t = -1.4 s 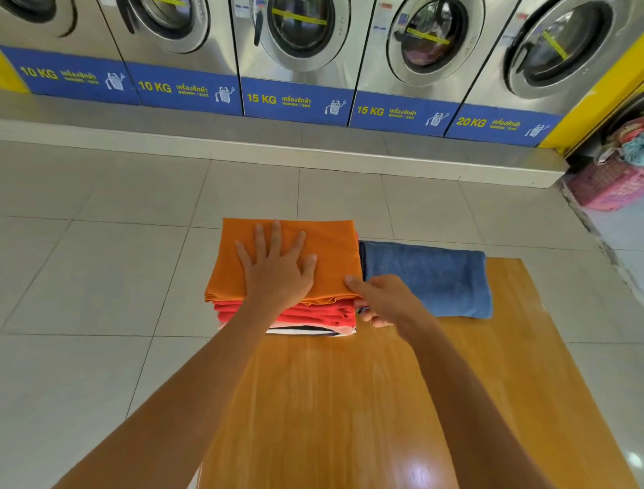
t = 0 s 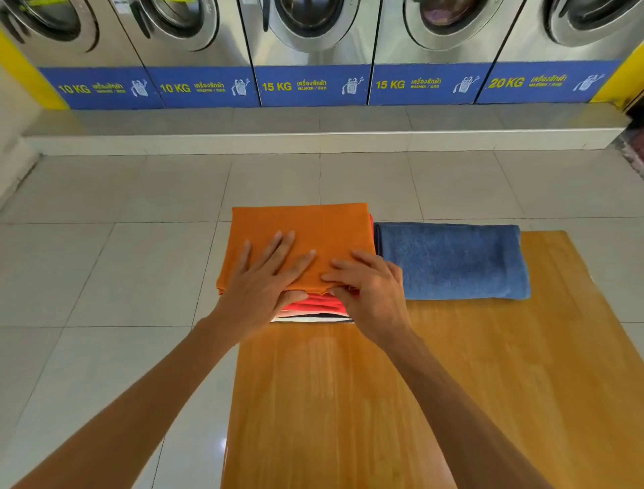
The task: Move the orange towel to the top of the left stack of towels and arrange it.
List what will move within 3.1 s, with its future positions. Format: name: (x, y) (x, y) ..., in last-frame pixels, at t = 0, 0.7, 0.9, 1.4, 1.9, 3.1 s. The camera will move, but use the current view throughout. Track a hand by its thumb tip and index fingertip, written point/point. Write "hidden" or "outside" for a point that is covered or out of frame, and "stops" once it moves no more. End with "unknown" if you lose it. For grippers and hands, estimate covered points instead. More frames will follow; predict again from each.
left hand: (307, 293)/(307, 252) (292, 312)/(295, 249) (341, 320)/(350, 241) (362, 311)/(373, 241) (300, 229)/(294, 201) (276, 203)/(265, 180)
right hand: (332, 291)/(327, 274) (346, 306)/(350, 260) (368, 318)/(393, 286) (362, 313)/(369, 304) (306, 227)/(312, 204) (292, 236)/(319, 204)

